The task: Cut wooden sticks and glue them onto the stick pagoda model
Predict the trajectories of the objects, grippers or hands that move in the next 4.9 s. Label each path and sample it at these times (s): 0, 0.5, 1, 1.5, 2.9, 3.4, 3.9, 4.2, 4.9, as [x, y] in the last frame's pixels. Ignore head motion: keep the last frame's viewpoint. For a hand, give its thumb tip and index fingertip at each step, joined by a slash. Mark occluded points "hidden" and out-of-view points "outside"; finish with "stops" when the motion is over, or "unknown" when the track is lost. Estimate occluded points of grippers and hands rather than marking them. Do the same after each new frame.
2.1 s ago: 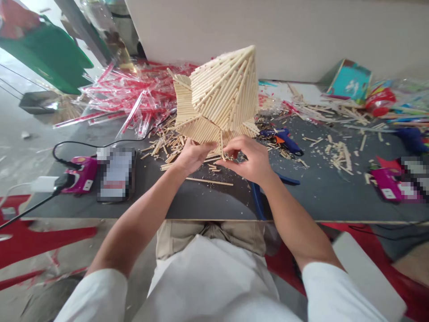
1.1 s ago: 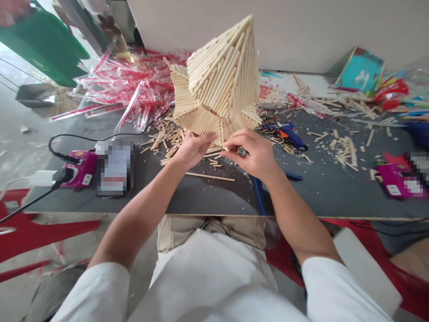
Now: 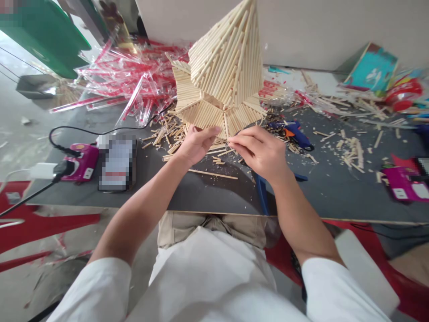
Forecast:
left hand: [222, 129]/[216, 111] [221, 129]/[215, 109] [220, 126]/[214, 118] [219, 124]/[213, 118] [219, 123]/[209, 122] [218, 123]/[210, 117] [219, 122]/[210, 119] [219, 123]/[210, 117] [209, 106]/[206, 106]
right hand: [233, 147]/[226, 141] [232, 148]/[226, 134] [235, 146]/[236, 125] [233, 147]/[229, 139] [232, 140]/[224, 128] [230, 139]/[224, 132] [230, 139]/[223, 133] [229, 139]/[223, 133] [268, 113]/[265, 109]

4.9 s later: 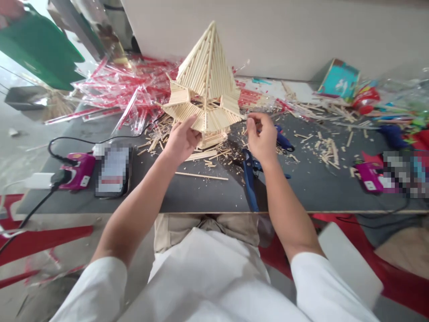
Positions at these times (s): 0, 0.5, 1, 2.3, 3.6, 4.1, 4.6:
wooden stick pagoda model: [205, 91] [214, 87] hidden [213, 90] stops
left hand: [199, 116]/[196, 115] [189, 98]/[197, 102] unknown
right hand: [249, 120]/[248, 116] [244, 120]/[239, 126] [236, 128]/[235, 130] [235, 131]/[234, 132] [248, 127]/[248, 129] stops

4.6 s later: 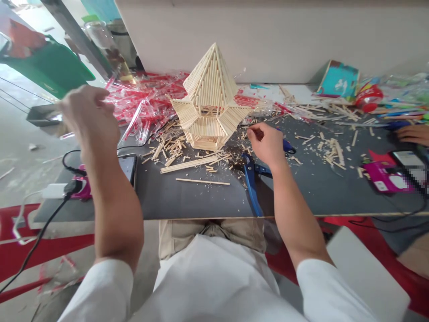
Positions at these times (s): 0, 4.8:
blue hot glue gun with orange trigger: [287, 145] [280, 119]
right hand: [248, 130]/[248, 133] [272, 133]/[281, 128]

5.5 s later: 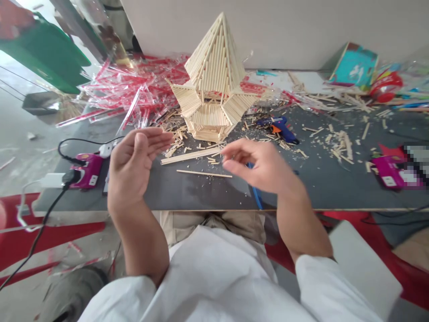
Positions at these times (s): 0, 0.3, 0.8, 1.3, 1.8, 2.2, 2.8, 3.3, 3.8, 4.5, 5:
blue cutting pliers: [257, 193] [257, 193] [257, 193] [257, 193] [257, 193] [257, 193] [258, 168] [257, 166] [261, 162] [245, 164] [244, 163]
short wooden stick piece: hidden hidden hidden hidden hidden hidden hidden [213, 163] [234, 158] [233, 145] [233, 144]
left hand: [141, 131]/[162, 133] [186, 156]/[199, 158] [163, 169]/[163, 164] [195, 177]/[196, 169] [223, 159]/[224, 158] [223, 160]/[225, 160] [211, 159]/[213, 161] [208, 160]/[210, 164] [233, 152]/[234, 153] [238, 145]/[232, 155] [235, 145]/[231, 154]
right hand: [225, 163]/[222, 151] [191, 184]/[188, 165] [330, 114]/[330, 110] unknown

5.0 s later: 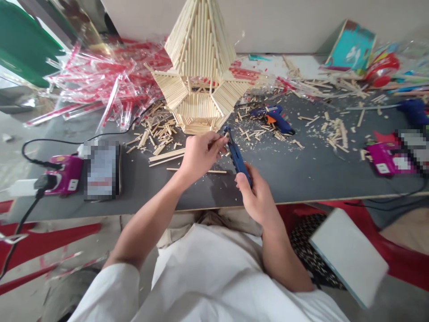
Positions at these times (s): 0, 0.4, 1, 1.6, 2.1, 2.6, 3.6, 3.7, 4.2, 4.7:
blue cutting pliers: [238, 158] [238, 157] [238, 154] [237, 154] [262, 146] [265, 154] [271, 154] stops
short wooden stick piece: [226, 137] [226, 135] [228, 135] [228, 135] [231, 146] [227, 138] [215, 136] [214, 137] [215, 139] [214, 136]
left hand: [227, 138]/[224, 148] [226, 138]/[224, 148] [229, 137]/[227, 147] [226, 138]/[226, 147] [230, 136]/[229, 144] [225, 140]/[227, 145] [209, 142]/[214, 142] [210, 141]/[214, 142] stops
right hand: [239, 174]/[235, 167] [238, 173]/[235, 168] [241, 168]/[237, 180] [239, 169]/[237, 179] [261, 164]/[263, 172] [256, 162]/[272, 150] [215, 143]/[218, 140] [216, 143]/[218, 140] [217, 144]/[221, 142] [222, 136]/[227, 144]

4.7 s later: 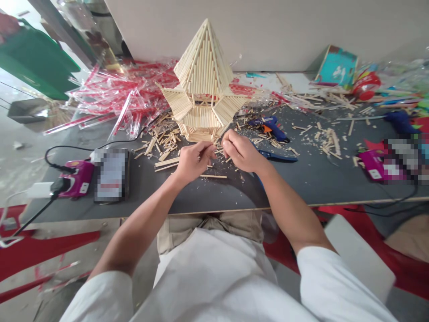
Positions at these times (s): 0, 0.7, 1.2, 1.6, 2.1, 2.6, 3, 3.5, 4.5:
blue hot glue gun with orange trigger: [272, 127] [272, 127] [269, 122] [268, 126] [298, 94] [273, 104] [266, 107] stops
left hand: [215, 148]/[216, 151] [216, 150]/[217, 160] [212, 149]/[212, 156] [206, 146]/[205, 156] [208, 145]/[208, 153] [209, 146]/[210, 150] stops
right hand: [222, 143]/[226, 150] [218, 148]/[218, 150] [259, 125]/[265, 121] [265, 131]/[273, 127] [282, 109]/[288, 99] [260, 117]/[266, 111] [259, 119]/[262, 110] stops

